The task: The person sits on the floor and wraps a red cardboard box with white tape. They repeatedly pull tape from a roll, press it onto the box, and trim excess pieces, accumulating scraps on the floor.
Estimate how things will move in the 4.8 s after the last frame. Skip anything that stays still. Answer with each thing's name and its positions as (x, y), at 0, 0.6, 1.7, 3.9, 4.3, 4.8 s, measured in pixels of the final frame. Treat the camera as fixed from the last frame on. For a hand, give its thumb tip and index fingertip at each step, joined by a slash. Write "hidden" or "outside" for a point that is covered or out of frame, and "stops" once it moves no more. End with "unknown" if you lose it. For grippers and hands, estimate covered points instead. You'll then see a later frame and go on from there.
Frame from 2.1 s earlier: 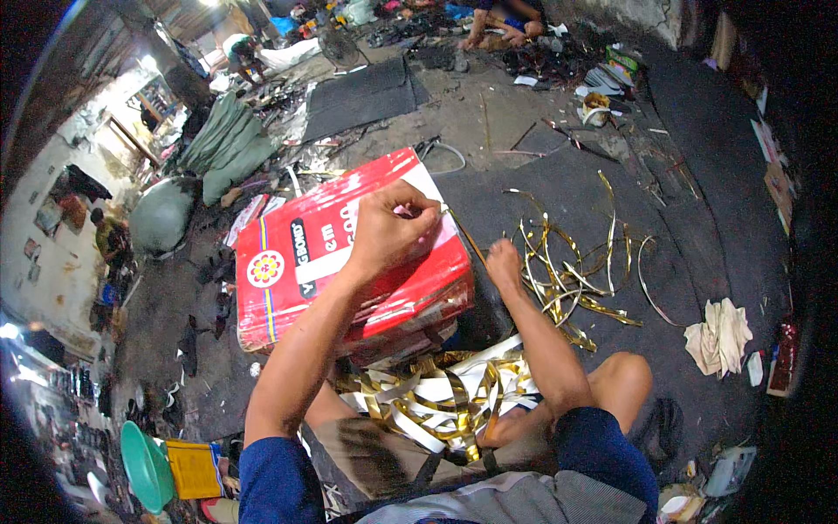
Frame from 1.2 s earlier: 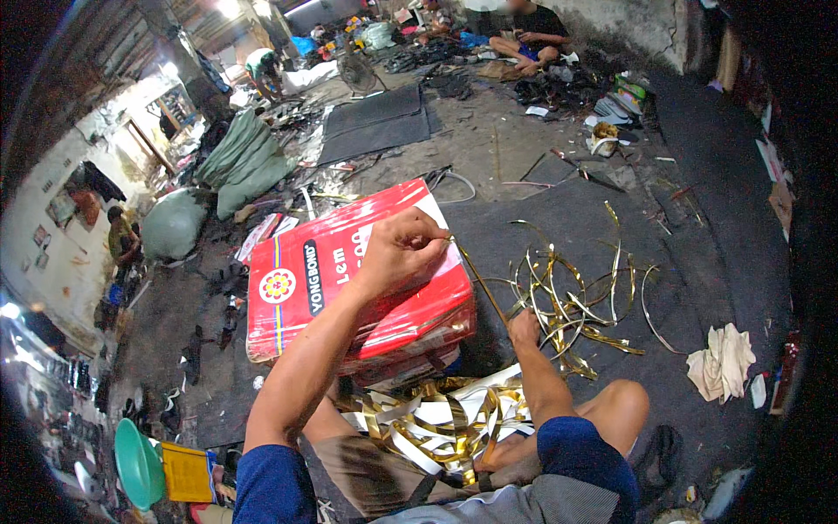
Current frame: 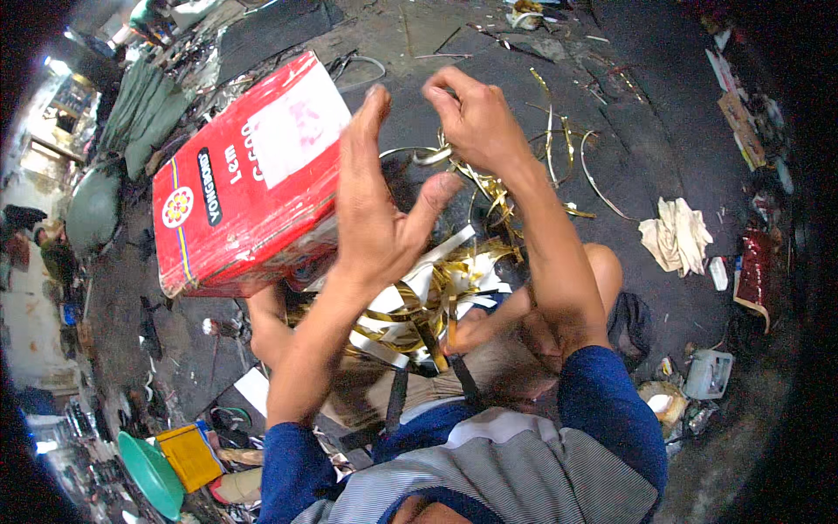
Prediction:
gold and white strip: hidden (471, 272) (368, 310) (231, 188) (232, 184) (241, 187)
left hand: (454, 172)/(388, 102) (405, 379)/(412, 390) (382, 326)/(385, 325) (330, 130)/(329, 126) (321, 121)/(321, 121) (332, 111)/(332, 110)
right hand: (430, 93)/(435, 92) (537, 74)/(540, 75) (359, 333)/(348, 306) (347, 119)/(343, 108) (342, 110)/(350, 96) (351, 94)/(371, 104)

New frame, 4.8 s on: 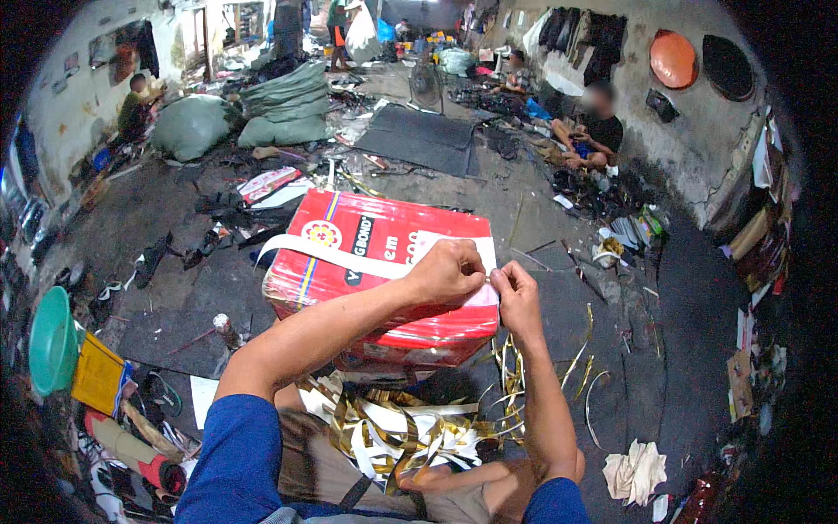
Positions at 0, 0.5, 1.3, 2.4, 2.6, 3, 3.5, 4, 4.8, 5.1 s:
gold and white strip: (373, 266) (373, 263) (372, 269) (461, 334) (466, 340) (472, 349) (467, 365) (492, 351) hidden hidden
gold and white strip: hidden hidden hidden hidden hidden hidden hidden hidden (425, 369) (351, 241)
left hand: (480, 275)/(478, 273) (491, 275)/(488, 273) (480, 273)/(475, 273) (475, 273)/(479, 272) (478, 279)/(489, 275) (478, 280)/(493, 272) (477, 303)/(496, 268) (479, 296)/(498, 262) (363, 401)/(365, 396) (236, 224)/(238, 214)
right hand: (493, 271)/(498, 286) (504, 276)/(502, 286) (484, 276)/(479, 280) (455, 366)/(460, 366) (457, 370)/(467, 369) (470, 372)/(478, 372) (486, 380)/(493, 382) (491, 374)/(492, 377) (505, 376)/(500, 365) (455, 260)/(454, 253)

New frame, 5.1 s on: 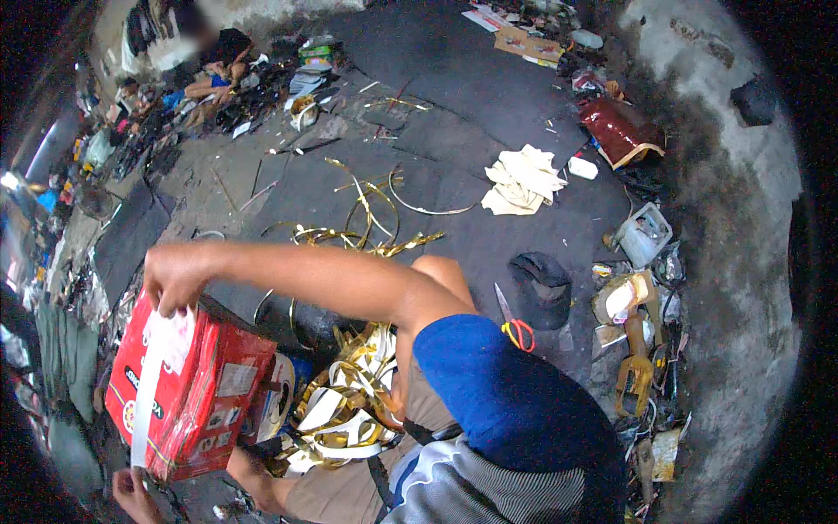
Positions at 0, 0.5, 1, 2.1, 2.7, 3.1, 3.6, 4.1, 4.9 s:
gold and white strip: (147, 388) (148, 387) (159, 391) (148, 396) (156, 392) (169, 373) (177, 379) (253, 294) (288, 311)
left hand: (131, 467)/(125, 461) (178, 322)/(170, 311) (177, 329)/(175, 321) (176, 322)/(177, 328) (183, 307)/(183, 313) (192, 288)/(194, 293) (196, 290)/(197, 295) (198, 290)/(197, 294) (198, 309)/(196, 296)
right hand: (166, 319)/(165, 312) (179, 316)/(178, 304) (186, 317)/(187, 308) (182, 306)/(181, 308) (184, 291)/(192, 294) (192, 238)/(207, 271) (211, 264)/(219, 270) (296, 298)/(301, 298) (329, 309)/(331, 306)

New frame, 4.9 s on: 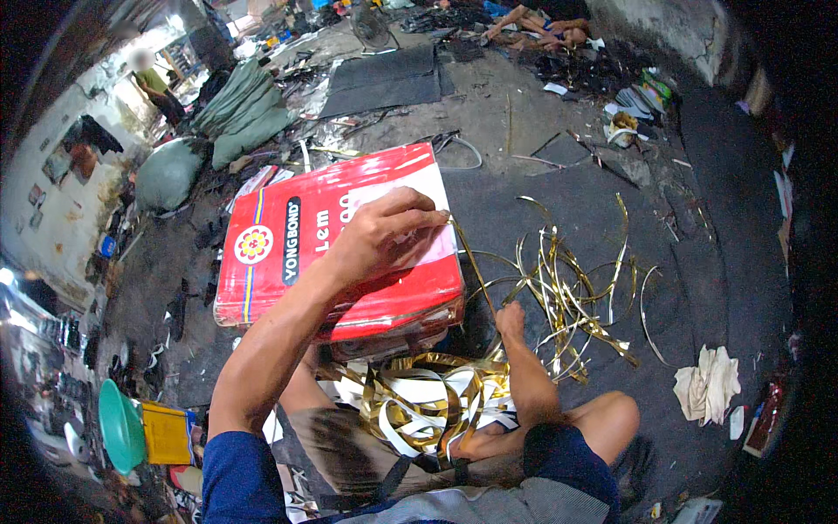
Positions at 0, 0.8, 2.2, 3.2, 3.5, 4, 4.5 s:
gold and white strip: (484, 291) (625, 248) hidden hidden hidden hidden hidden
gold and white strip: hidden hidden (285, 251) (317, 242) (327, 238) (323, 249) (337, 245)
left hand: (431, 232)/(443, 221) (452, 246)/(456, 188) (335, 216)/(325, 176) (430, 224)/(425, 218) (429, 220)/(424, 218) (452, 216)/(447, 214) (455, 212)/(450, 213)
right hand: (503, 309)/(506, 307) (634, 280)/(634, 298) (424, 222)/(432, 205) (447, 222)/(449, 209) (449, 215)/(457, 203) (464, 199)/(477, 217) (472, 159)/(473, 188)

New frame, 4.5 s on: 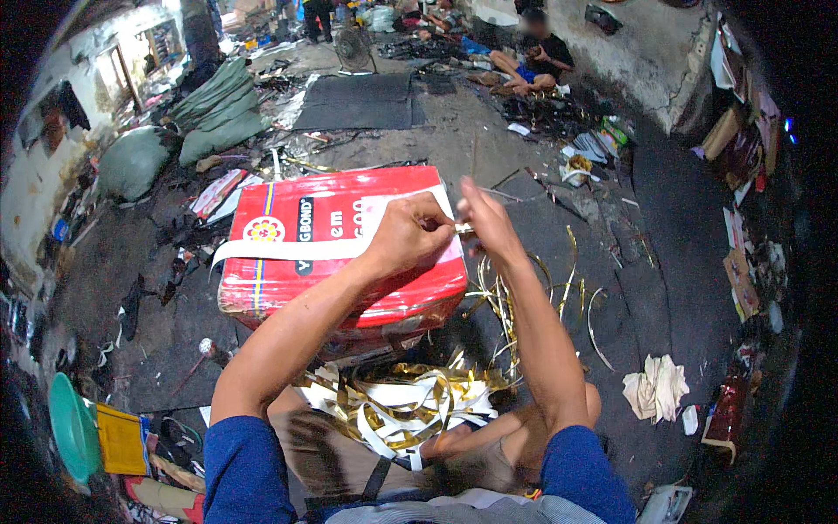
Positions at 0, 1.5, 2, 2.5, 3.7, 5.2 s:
gold and white strip: (334, 249) (447, 284) (458, 297) (490, 284) hidden hidden
gold and white strip: hidden hidden hidden hidden (367, 339) (319, 242)
left hand: (446, 227)/(441, 228) (435, 229)/(435, 229) (430, 235)/(441, 229) (435, 249)/(447, 215) (287, 332)/(275, 337) (425, 235)/(425, 228)
right hand: (461, 186)/(455, 210) (459, 314)/(465, 314) (468, 324)/(475, 322) (520, 311)/(532, 312) (447, 340)/(447, 337) (445, 233)/(446, 225)

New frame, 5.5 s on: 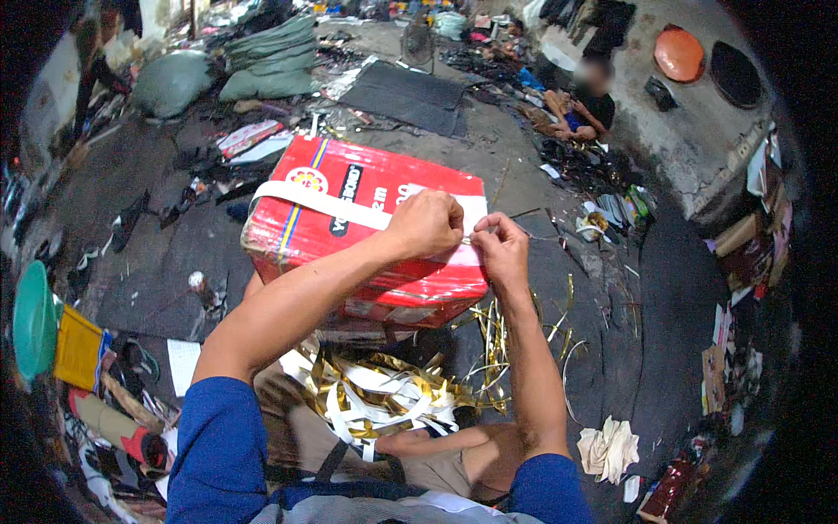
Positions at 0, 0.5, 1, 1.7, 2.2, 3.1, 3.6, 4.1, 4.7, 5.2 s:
gold and white strip: (356, 214) (368, 223) (370, 224) (352, 226) (450, 285) (448, 307) (456, 314) (470, 322) (506, 341) hidden
left hand: (457, 233)/(454, 229) (477, 241)/(471, 239) (480, 238)/(476, 239) (468, 233)/(465, 231) (468, 233)/(469, 234) (465, 241)/(476, 237) (464, 243)/(479, 238) (455, 237)/(468, 233) (471, 259)/(490, 222) (387, 384)/(382, 363)
right hand: (474, 237)/(479, 233) (487, 232)/(486, 250) (510, 203)/(490, 226) (468, 254)/(464, 259) (443, 324)/(442, 326) (442, 338)/(447, 339) (447, 344)/(450, 347) (458, 341)/(462, 347) (498, 351)/(498, 353) (369, 393)/(368, 384)

